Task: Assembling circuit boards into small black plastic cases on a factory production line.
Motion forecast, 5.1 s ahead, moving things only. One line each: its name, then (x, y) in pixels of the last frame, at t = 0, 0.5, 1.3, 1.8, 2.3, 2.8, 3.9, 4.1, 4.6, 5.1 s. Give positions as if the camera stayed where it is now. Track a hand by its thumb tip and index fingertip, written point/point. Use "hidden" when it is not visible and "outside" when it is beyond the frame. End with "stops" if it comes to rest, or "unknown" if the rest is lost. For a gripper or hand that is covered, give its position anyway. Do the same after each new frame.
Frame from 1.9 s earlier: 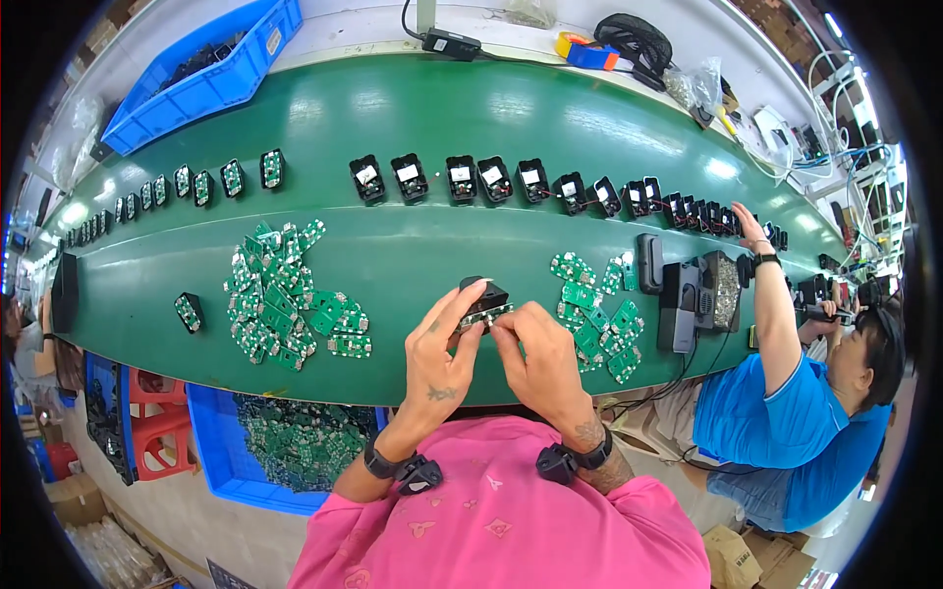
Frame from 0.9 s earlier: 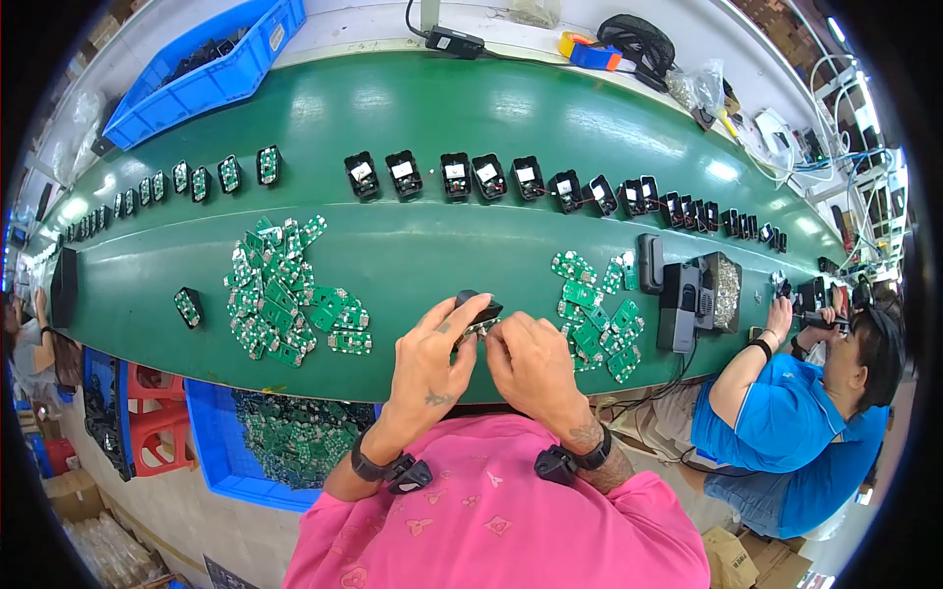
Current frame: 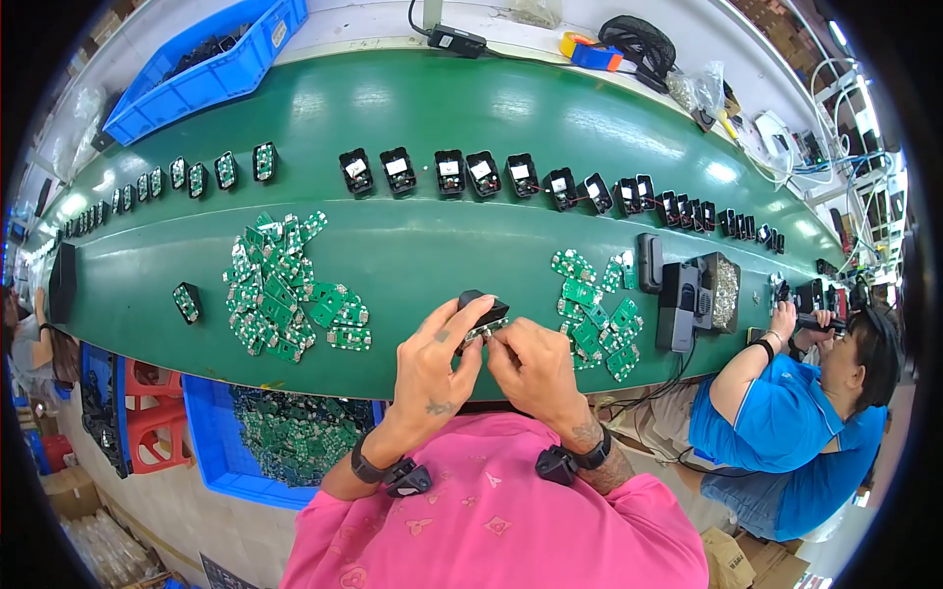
black plastic case: (483, 311) (474, 299) (486, 295) (463, 283) (496, 297) (495, 300) (405, 272) (363, 272) (294, 166) (290, 165)
green circuit board: (486, 328) (480, 307) (488, 326) (463, 297) (493, 313) (497, 307) (404, 274) (362, 274) (293, 165) (289, 163)
left hand: (474, 339)/(489, 297) (463, 315)/(459, 274) (469, 319)/(480, 281) (442, 301)/(447, 254) (471, 312)/(488, 265) (486, 300)/(486, 274) (399, 277)/(392, 255) (359, 279)/(347, 257) (287, 160)/(289, 145) (404, 192)/(377, 139)
right hand: (496, 343)/(501, 344) (491, 318)/(499, 317) (493, 312)/(493, 326) (534, 304)/(539, 322) (497, 322)/(502, 336) (512, 311)/(518, 306) (417, 275)/(407, 241) (379, 268)/(366, 242) (417, 275)/(422, 239) (492, 330)/(491, 322)

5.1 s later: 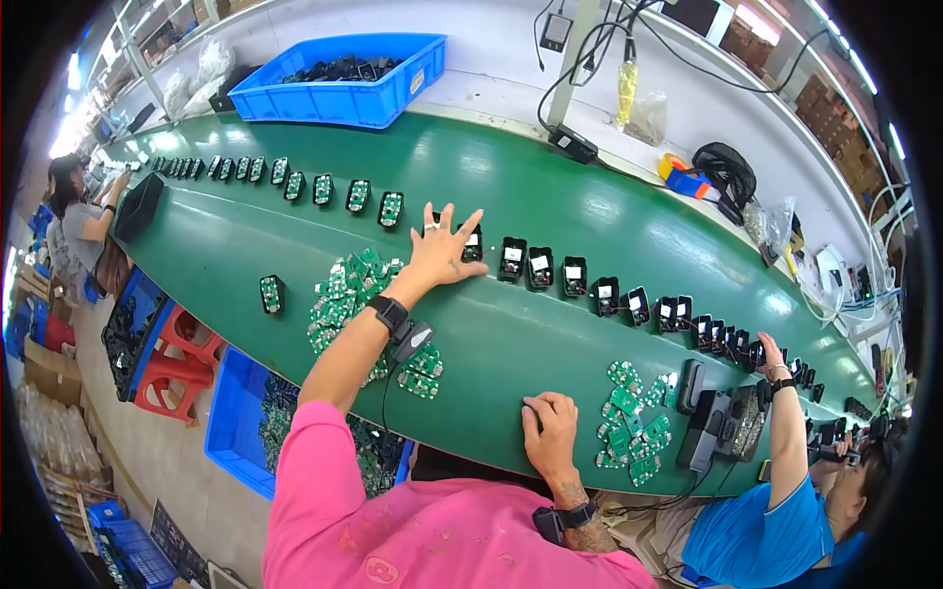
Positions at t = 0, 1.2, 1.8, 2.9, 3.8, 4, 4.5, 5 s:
black plastic case: (436, 225) hidden hidden (450, 294) stops
black plastic case: (470, 243) (473, 293) stops
black plastic case: (539, 268) (528, 266) (521, 327) (512, 331) stops
black plastic case: (575, 277) (575, 277) (575, 277) (567, 266) (579, 409) (583, 413) (597, 412) (600, 424)
green circuit board: hidden hidden hidden (632, 382) (591, 431) stops
left hand: (483, 267)/(471, 212) (534, 297)/(546, 234) (516, 348)/(533, 291) (573, 281)/(567, 238) (577, 432)/(580, 428) (572, 436)/(586, 420) (590, 435)/(595, 392) (589, 446)/(598, 407)
right hand: (528, 410)/(529, 403) (527, 425)/(530, 418) (624, 386)/(635, 375) (621, 389)/(636, 371) (605, 431)/(608, 416) (595, 433)/(601, 420) (606, 430)/(614, 413) (606, 436)/(605, 432)

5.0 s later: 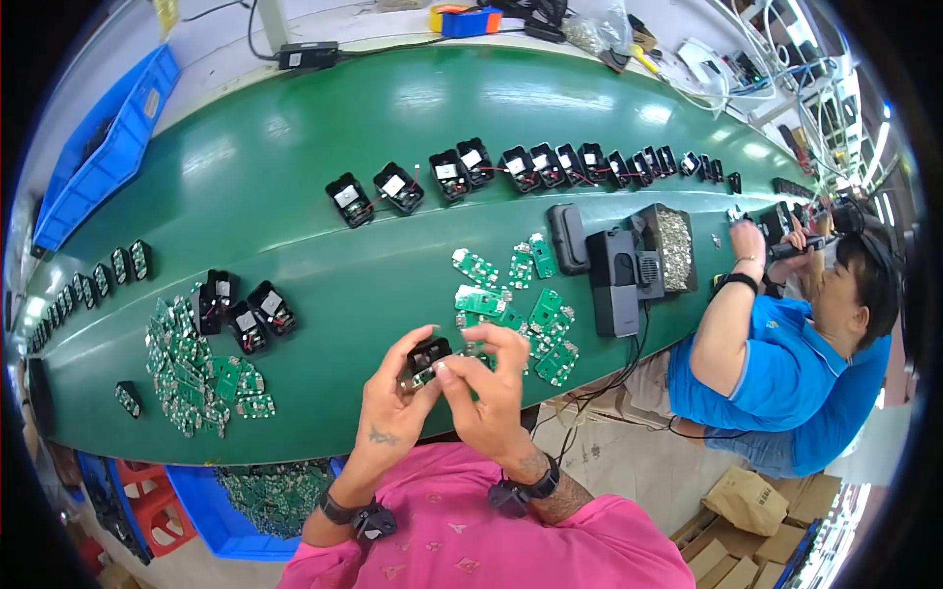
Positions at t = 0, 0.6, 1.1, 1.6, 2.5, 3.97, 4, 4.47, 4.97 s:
black plastic case: (427, 361) (421, 355) (425, 350) (420, 356) (431, 341) (332, 357) (323, 357) (155, 250) (145, 258)
green circuit board: (433, 371) (431, 376) (437, 373) (428, 363) (432, 363) (328, 351) (319, 352) (154, 249) (143, 258)
left hand: (443, 385)/(429, 332) (427, 391)/(427, 327) (423, 392)/(438, 335) (434, 389)/(420, 327) (414, 361)/(417, 308) (320, 347)/(319, 321) (310, 346)/(308, 320) (150, 243)/(152, 233) (324, 237)/(300, 173)
right hand: (451, 368)/(446, 363) (451, 392)/(458, 393) (446, 388)/(463, 390) (444, 364)/(451, 365) (444, 370)/(453, 379) (346, 347)/(336, 309) (338, 349)/(329, 309) (363, 394)/(358, 381) (360, 401)/(358, 391)

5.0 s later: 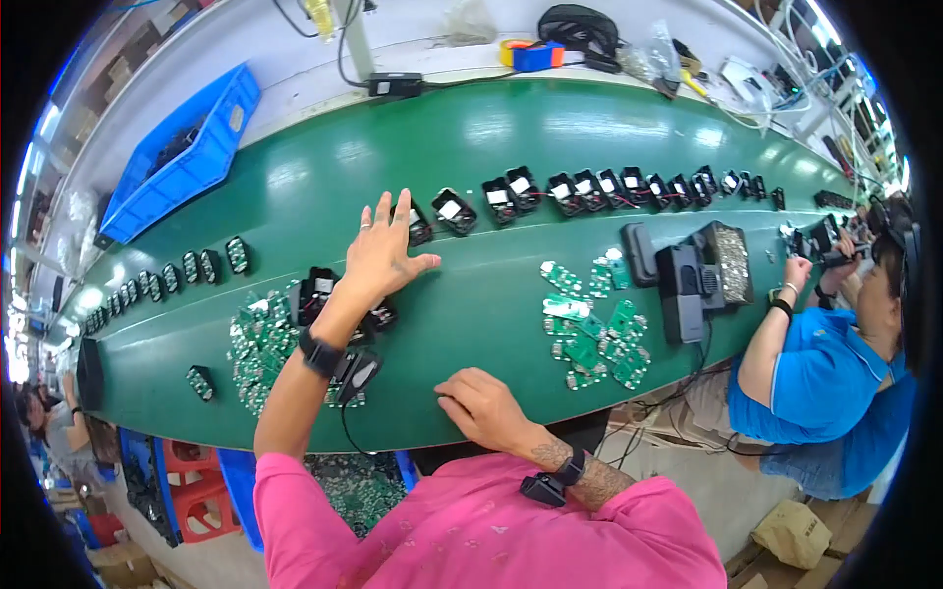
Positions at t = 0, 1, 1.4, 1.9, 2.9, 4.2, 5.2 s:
black plastic case: (415, 224) (476, 407) (493, 392) (493, 387) (765, 250) hidden hidden
black plastic case: (454, 212) (454, 212) (454, 212) (454, 212) (454, 212) (498, 350) (501, 361)
green circuit board: (567, 308) (567, 308) (567, 308) (567, 308) (567, 308) (559, 307) (527, 377)
left hand: (419, 251)/(397, 192) (497, 440)/(503, 405) (508, 422)/(485, 356) (511, 417)/(480, 348) (479, 387)/(475, 355) (510, 377)/(506, 342) (520, 392)/(527, 361)
right hand: (447, 401)/(446, 391) (501, 402)/(500, 392) (524, 385)/(526, 374) (520, 392)/(525, 356) (755, 259)/(769, 263) (565, 322)/(571, 296) (538, 376)/(539, 355)

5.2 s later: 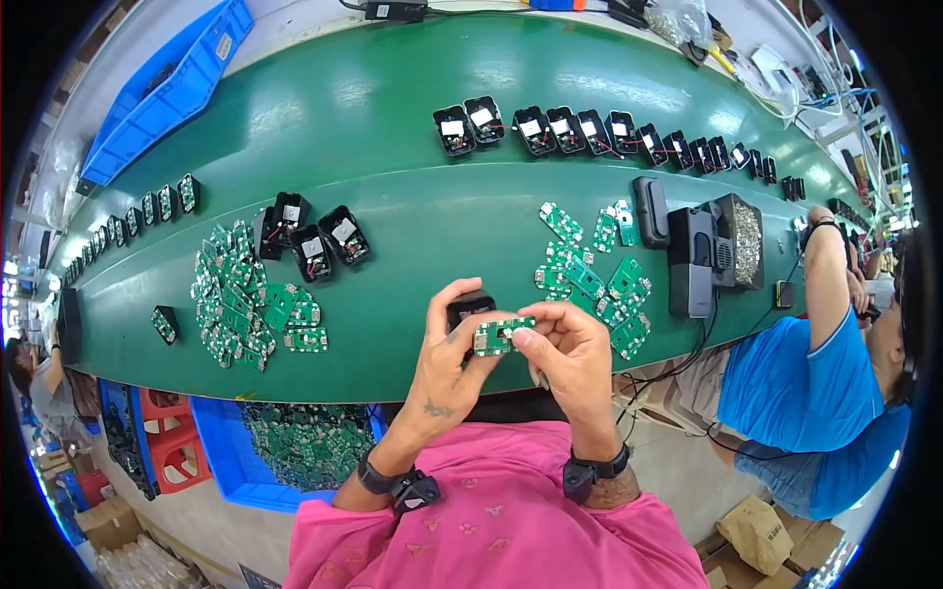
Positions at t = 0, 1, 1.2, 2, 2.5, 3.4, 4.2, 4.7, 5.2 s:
black plastic case: (470, 315) (484, 303) (490, 305) (473, 305) (498, 308) (486, 309) (398, 247) (276, 151) (280, 147)
green circuit board: (502, 336) (490, 326) (492, 332) (482, 317) (499, 338) (486, 314) (394, 242) (275, 149) (278, 145)
left hand: (494, 352)/(504, 316) (481, 335)/(468, 282) (482, 340)/(481, 289) (461, 326)/(447, 276) (483, 350)/(479, 289) (474, 327)/(477, 273) (411, 243)/(410, 212) (274, 146)/(277, 131) (393, 164)/(384, 93)
right hand: (517, 335)/(519, 310) (508, 341)/(514, 338) (508, 349)/(515, 345) (491, 330)/(502, 326) (486, 343)/(490, 327) (497, 324)/(506, 340) (431, 238)/(429, 201) (534, 316)/(539, 296) (558, 232)/(576, 217)

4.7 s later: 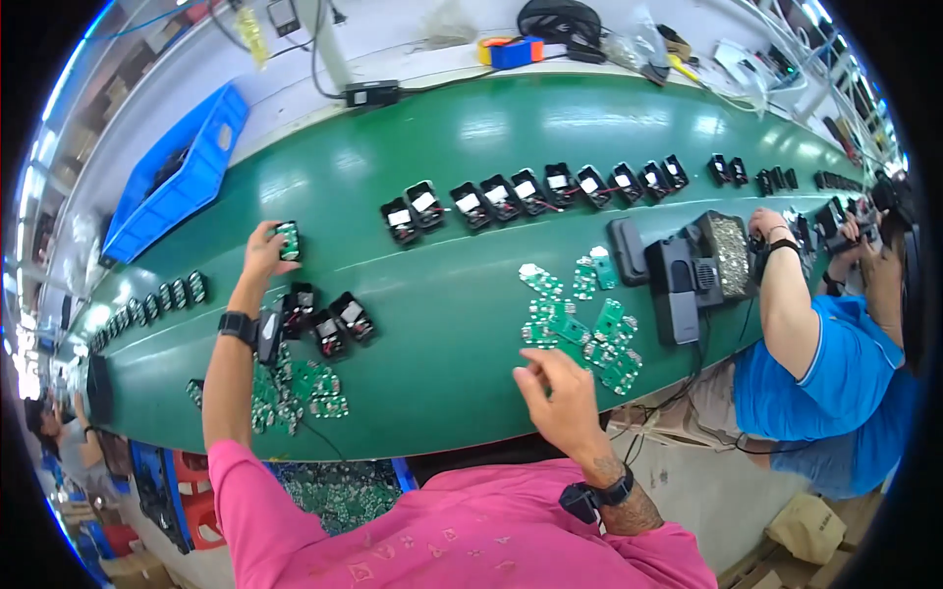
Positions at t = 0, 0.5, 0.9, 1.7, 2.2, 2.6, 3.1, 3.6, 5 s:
black plastic case: (401, 221) (401, 221) (393, 224) (464, 414) (451, 385) (460, 382) (485, 376) stops
green circuit board: (541, 280) (555, 277) (523, 285) (480, 416) (513, 365) (489, 389) (491, 387) (495, 383) (502, 375)
left hand: (287, 234)/(288, 220) (392, 246)/(375, 182) (408, 248)/(394, 197) (483, 441)/(476, 389) (470, 398)/(475, 393) (482, 391)/(486, 384) (497, 400)/(487, 352) (501, 396)/(490, 354) (496, 399)/(484, 345)
right hand: (525, 371)/(529, 352) (547, 289)/(563, 272) (518, 304)/(527, 289) (473, 429)/(484, 423) (524, 374)/(511, 352) (508, 395)/(504, 374) (513, 397)/(517, 376) (522, 384)/(524, 383) (518, 376)/(518, 377)

